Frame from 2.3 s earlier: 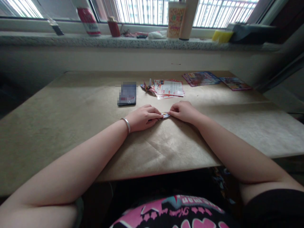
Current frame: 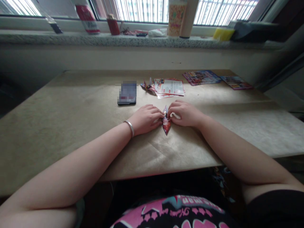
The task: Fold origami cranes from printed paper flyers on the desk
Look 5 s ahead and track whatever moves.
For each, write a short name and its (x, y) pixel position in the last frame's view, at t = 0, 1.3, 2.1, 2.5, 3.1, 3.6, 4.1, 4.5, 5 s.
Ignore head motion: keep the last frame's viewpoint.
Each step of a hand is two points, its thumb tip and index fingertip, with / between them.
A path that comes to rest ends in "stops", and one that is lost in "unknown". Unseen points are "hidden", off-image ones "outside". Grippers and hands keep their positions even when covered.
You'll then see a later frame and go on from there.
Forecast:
left hand: (163, 123)/(164, 119) (158, 124)/(168, 125) (160, 121)/(161, 120) (161, 122)/(162, 118) (162, 118)/(158, 119) (161, 117)/(159, 118) (161, 115)/(159, 118) (160, 115)/(159, 117) (160, 115)/(156, 113)
right hand: (171, 118)/(168, 119) (171, 119)/(167, 120) (167, 119)/(167, 119) (168, 117)/(168, 118) (166, 119)/(166, 119) (165, 118)/(164, 118) (164, 114)/(167, 117) stops

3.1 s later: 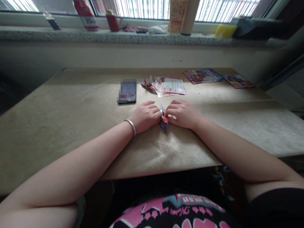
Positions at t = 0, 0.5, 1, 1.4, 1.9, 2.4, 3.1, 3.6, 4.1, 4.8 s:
partly folded printed paper crane: (164, 119) (164, 119) (164, 118) (164, 118) (163, 118) (163, 118) (163, 120) (163, 120) (165, 119) (160, 114)
left hand: (163, 117)/(159, 118) (162, 116)/(160, 117) (161, 114)/(159, 116) (161, 114)/(159, 116) (160, 114)/(157, 112) (161, 114)/(161, 114) (161, 115)/(162, 114) (162, 114)/(165, 107) (162, 116)/(160, 111) (162, 116)/(163, 112)
right hand: (166, 118)/(167, 117) (166, 116)/(165, 117) (164, 113)/(167, 116) (163, 113)/(167, 115) (162, 113)/(167, 115) (163, 113)/(166, 110) (162, 114)/(163, 113) (162, 114)/(166, 109) (162, 117)/(163, 114) (164, 115)/(166, 114)

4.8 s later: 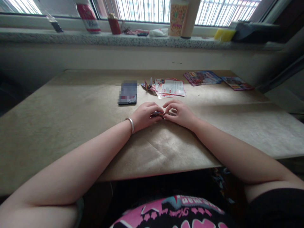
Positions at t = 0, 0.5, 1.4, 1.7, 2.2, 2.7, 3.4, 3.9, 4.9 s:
partly folded printed paper crane: (161, 115) (163, 116) (161, 120) (161, 121) (161, 121) (161, 119) (161, 113) stops
left hand: (162, 117)/(163, 114) (160, 116)/(160, 116) (157, 116)/(160, 117) (159, 118)/(162, 114) (159, 123)/(160, 120) (159, 121)/(158, 120) (158, 118)/(156, 118) (159, 118)/(159, 117) (160, 115)/(157, 116)

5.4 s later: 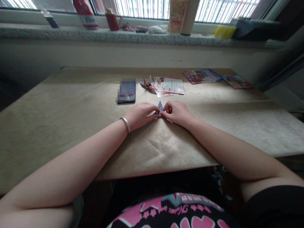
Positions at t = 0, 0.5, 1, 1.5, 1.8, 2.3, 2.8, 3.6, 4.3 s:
partly folded printed paper crane: (160, 110) (160, 111) (160, 113) (160, 114) (159, 114) stops
right hand: (162, 113)/(165, 112) (163, 113)/(165, 112) (162, 113)/(164, 114) (162, 115)/(162, 112) (162, 120)/(163, 118) (164, 115)/(165, 118) (165, 114)/(165, 115) (164, 117)/(165, 115) (164, 117)/(165, 118)

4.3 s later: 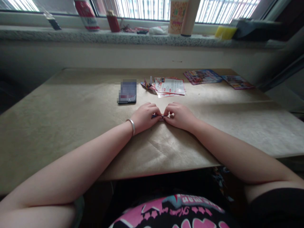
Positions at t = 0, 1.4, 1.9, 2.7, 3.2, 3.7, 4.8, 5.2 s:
left hand: (160, 117)/(159, 117) (161, 114)/(163, 113) (159, 112)/(161, 112) (158, 109)/(160, 110) (157, 111)/(160, 114) (158, 113)/(161, 113) (158, 118)/(160, 120) (155, 115)/(153, 110)
right hand: (164, 117)/(166, 118) (166, 112)/(166, 112) (164, 112)/(164, 113) (164, 111)/(163, 111) (165, 111)/(164, 111) (165, 113)/(165, 114) (163, 116)/(166, 118) (162, 116)/(162, 110)

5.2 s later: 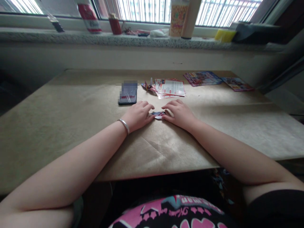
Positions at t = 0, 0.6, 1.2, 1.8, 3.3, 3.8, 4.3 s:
partly folded printed paper crane: (159, 115) (159, 115) (158, 109) (160, 106) (158, 110) (158, 107) (159, 106)
left hand: (154, 116)/(153, 111) (157, 117)/(156, 113) (160, 112)/(160, 112) (160, 113)/(159, 114) (161, 109)/(159, 105) (161, 113)/(161, 112) (161, 112)/(161, 113)
right hand: (162, 117)/(162, 111) (162, 118)/(163, 115) (159, 114)/(164, 116) (160, 110)/(166, 113) (161, 114)/(164, 117) (161, 114)/(163, 116) (162, 112)/(164, 112)

